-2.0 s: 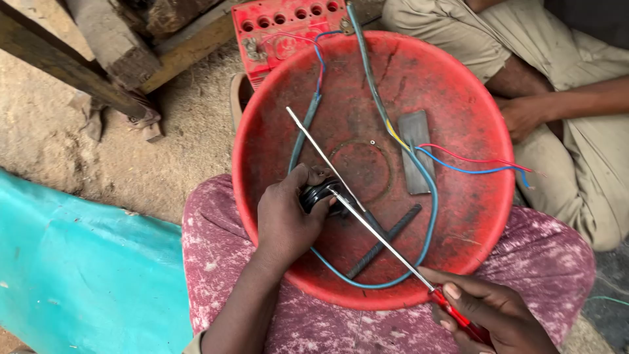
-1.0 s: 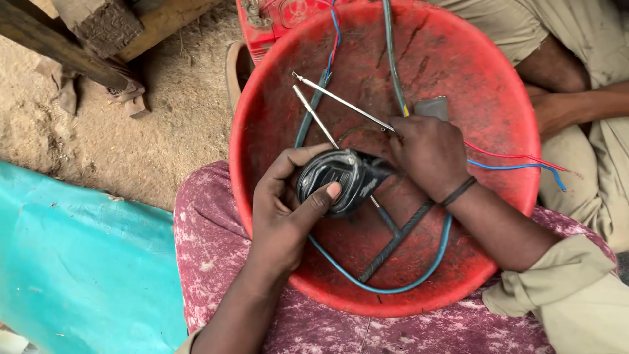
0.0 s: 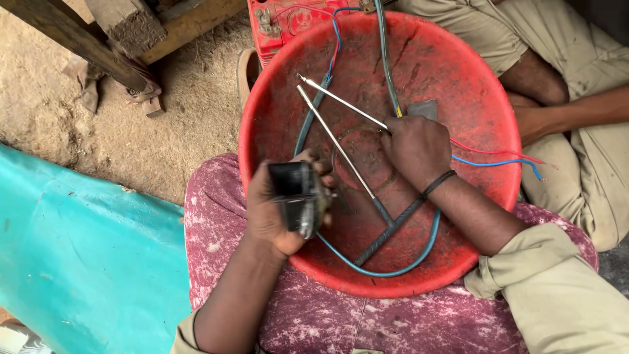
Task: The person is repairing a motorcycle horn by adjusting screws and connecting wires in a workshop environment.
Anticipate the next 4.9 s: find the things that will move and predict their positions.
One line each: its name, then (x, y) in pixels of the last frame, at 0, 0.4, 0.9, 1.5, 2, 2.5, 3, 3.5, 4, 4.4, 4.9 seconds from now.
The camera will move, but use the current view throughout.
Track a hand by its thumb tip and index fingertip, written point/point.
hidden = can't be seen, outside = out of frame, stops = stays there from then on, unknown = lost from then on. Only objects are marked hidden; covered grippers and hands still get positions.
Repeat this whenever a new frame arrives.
black and brass motorcycle horn: (300, 197) (317, 213) (330, 262) (339, 255) (340, 246) (348, 258) (368, 255) (378, 247) (373, 224) (382, 208) (377, 201)
red-handled screwdriver: (378, 123) (377, 123) (376, 124) (376, 121) (374, 122) (380, 127) (502, 192) (492, 205) (474, 177) (442, 168) (440, 164)
small silver screw: (379, 130) hidden hidden hidden hidden hidden (381, 236) (380, 241) hidden hidden hidden
left hand: (265, 156)/(311, 155) (285, 174)/(328, 176) (323, 229)/(339, 225) (331, 224)/(349, 213) (326, 218)/(346, 206) (338, 230)/(345, 213) (364, 244)/(358, 219) (380, 249)/(369, 224) (386, 217)/(379, 203) (394, 214)/(381, 191) (390, 215)/(377, 185)
right hand: (387, 136)/(394, 138) (387, 133)/(393, 134) (389, 132)/(395, 131) (383, 134)/(389, 130) (381, 133)/(386, 131) (379, 138)/(391, 135) (393, 241)/(392, 233) (390, 249)/(392, 243) (414, 263)/(393, 209) (400, 230)/(391, 193) (399, 213)/(397, 186)

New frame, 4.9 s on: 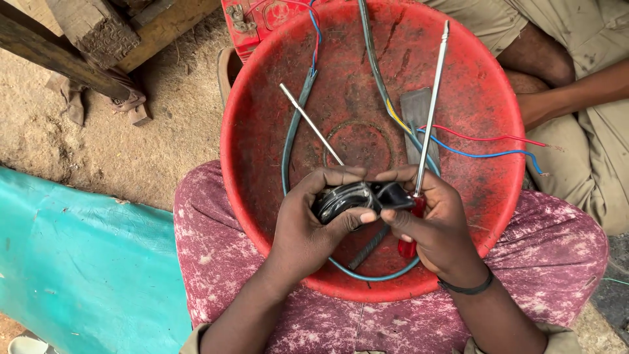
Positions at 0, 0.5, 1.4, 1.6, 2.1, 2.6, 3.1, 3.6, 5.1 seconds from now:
black and brass motorcycle horn: (359, 202) (273, 168) (250, 149) (249, 150) (246, 150) (250, 150) (256, 150) stops
red-handled screwdriver: (425, 155) (417, 144) (365, 209) (364, 210) (364, 203) (368, 204) (367, 204) (374, 197) (371, 197)
left hand: (372, 217)/(356, 185) (289, 168)/(266, 149) (262, 150)/(237, 136) (258, 153)/(237, 135) (259, 147)/(235, 134) (259, 150)/(237, 134) (267, 152)/(243, 135) stops
right hand: (384, 212)/(381, 182) (410, 222)/(424, 162) (398, 243)/(397, 232) (403, 241)/(393, 232) (408, 237)/(394, 227) (411, 236)/(393, 227) (399, 239)/(418, 214) (417, 223)/(418, 206) (401, 231)/(421, 205)

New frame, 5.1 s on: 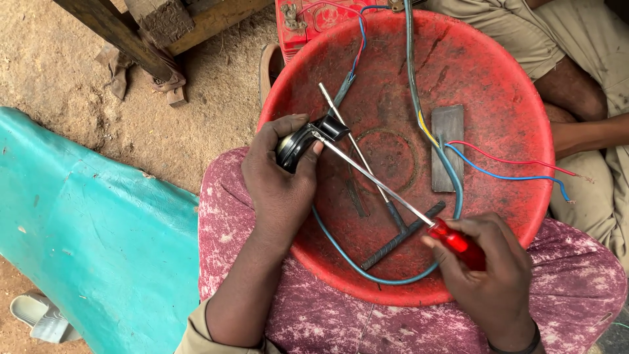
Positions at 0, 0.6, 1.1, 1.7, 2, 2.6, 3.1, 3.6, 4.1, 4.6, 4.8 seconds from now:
black and brass motorcycle horn: (307, 141) (309, 144) (307, 143) (306, 147) (305, 148) (305, 147) (308, 146) (312, 155) (318, 159) (319, 159) (313, 160)
red-handled screwdriver: (405, 204) (404, 205) (402, 203) (403, 207) (405, 205) (403, 206) (402, 207) (408, 214) (412, 231) (400, 234) (399, 232)
left hand: (317, 145)/(300, 125) (321, 146)/(303, 127) (319, 145)/(300, 127) (316, 150)/(300, 131) (315, 150)/(299, 131) (318, 150)/(302, 124) (318, 151)/(302, 130) (315, 162)/(306, 140) (324, 164)/(318, 142) (330, 167)/(320, 141) (321, 163)/(315, 141)
right hand: (431, 240)/(455, 218) (450, 236)/(445, 225) (427, 240)/(443, 216) (437, 237)/(438, 217) (440, 238)/(443, 213) (424, 245)/(438, 221) (423, 254)/(445, 230) (433, 249)/(456, 228) (437, 269)/(451, 242) (431, 287)/(417, 251) (433, 287)/(419, 253)

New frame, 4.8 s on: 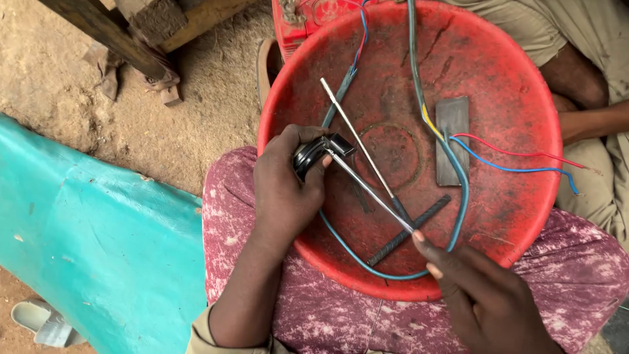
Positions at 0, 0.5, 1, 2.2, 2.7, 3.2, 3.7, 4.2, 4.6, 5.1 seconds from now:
black and brass motorcycle horn: (318, 154) (315, 154) (321, 161) (325, 149) (425, 247) (411, 229) (380, 186) stops
red-handled screwdriver: (405, 224) (405, 217) (408, 220) (416, 167) (418, 180) stops
blue wire lead: (515, 170) (515, 170) (515, 170) (515, 170) (515, 170) (515, 170) (515, 170) (445, 189) (443, 188) (454, 182)
left hand: (326, 157)/(320, 135) (324, 154)/(317, 133) (331, 163)/(324, 143) (324, 163)/(310, 127) (434, 290)/(449, 242) (418, 250)/(420, 196) (383, 194)/(376, 159) (380, 221)/(370, 154) (390, 223)/(376, 158) (391, 221)/(375, 156)
right hand: (438, 278)/(425, 245) (451, 267)/(435, 242) (463, 279)/(445, 248) (431, 211)/(436, 189) (465, 219)/(448, 219) (450, 216)/(439, 197) (560, 191)/(581, 172) (407, 225)/(405, 216) (394, 226)/(396, 222) (402, 229)/(411, 218)

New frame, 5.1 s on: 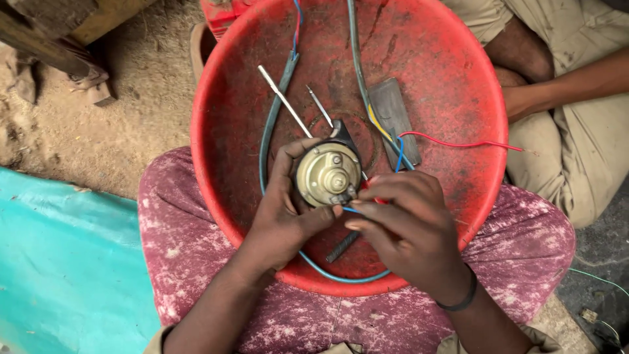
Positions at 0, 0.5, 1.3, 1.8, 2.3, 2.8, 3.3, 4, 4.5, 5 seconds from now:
black and brass motorcycle horn: (329, 172) (326, 165) (326, 170) (326, 173) (328, 174) (328, 173) (316, 169) (319, 173) (328, 177) (330, 170)
red-handled screwdriver: (363, 173) (363, 173) (363, 173) (363, 173) (363, 173) (363, 173) (363, 173) (419, 208) (480, 244) (456, 244)
blue wire lead: (398, 167) (393, 193) (366, 217) (366, 220) (365, 220) (364, 219) (377, 210) (385, 201) (393, 212) (403, 211)
red wire lead: (464, 146) (467, 144) (412, 154) (411, 156) (412, 157) (414, 157) (415, 153) (476, 166) stops
left hand: (343, 211)/(320, 142) (337, 205)/(314, 135) (338, 209)/(317, 139) (337, 211)/(318, 139) (340, 212)/(320, 141) (341, 211)/(322, 142) (331, 204)/(307, 139) (330, 210)/(304, 126) (336, 213)/(318, 131) (337, 200)/(318, 124)
right hand: (354, 218)/(361, 207) (522, 152)/(529, 139) (364, 199)/(368, 191) (361, 202)/(366, 195) (360, 203)/(367, 196) (359, 203)/(364, 196) (400, 192)/(393, 188) (465, 236)/(456, 211) (556, 297)/(544, 278) (506, 280)/(496, 260)

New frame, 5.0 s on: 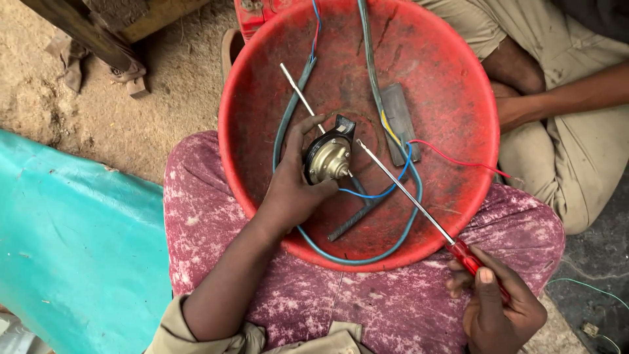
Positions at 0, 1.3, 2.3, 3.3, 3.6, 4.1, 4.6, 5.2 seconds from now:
red-handled screwdriver: (436, 225) (426, 236) (420, 242) (408, 226) (404, 237) (412, 237) (446, 221) (398, 197)
blue wire lead: (389, 190) (385, 188) (385, 190) (372, 189) (372, 190) (372, 190) (377, 192) (387, 194)
left hand: (334, 185)/(321, 116) (331, 187)/(335, 130) (327, 190)/(339, 135) (319, 187)/(329, 134) (317, 188)/(330, 137) (319, 187)/(333, 134) (325, 189)/(332, 134) (340, 195)/(339, 133)
right hand: (485, 268)/(478, 253) (462, 276)/(469, 262) (458, 284)/(452, 267) (444, 272)/(449, 243) (452, 277)/(462, 250) (449, 291)/(450, 271) (468, 269)/(468, 247) (509, 181)/(515, 173)

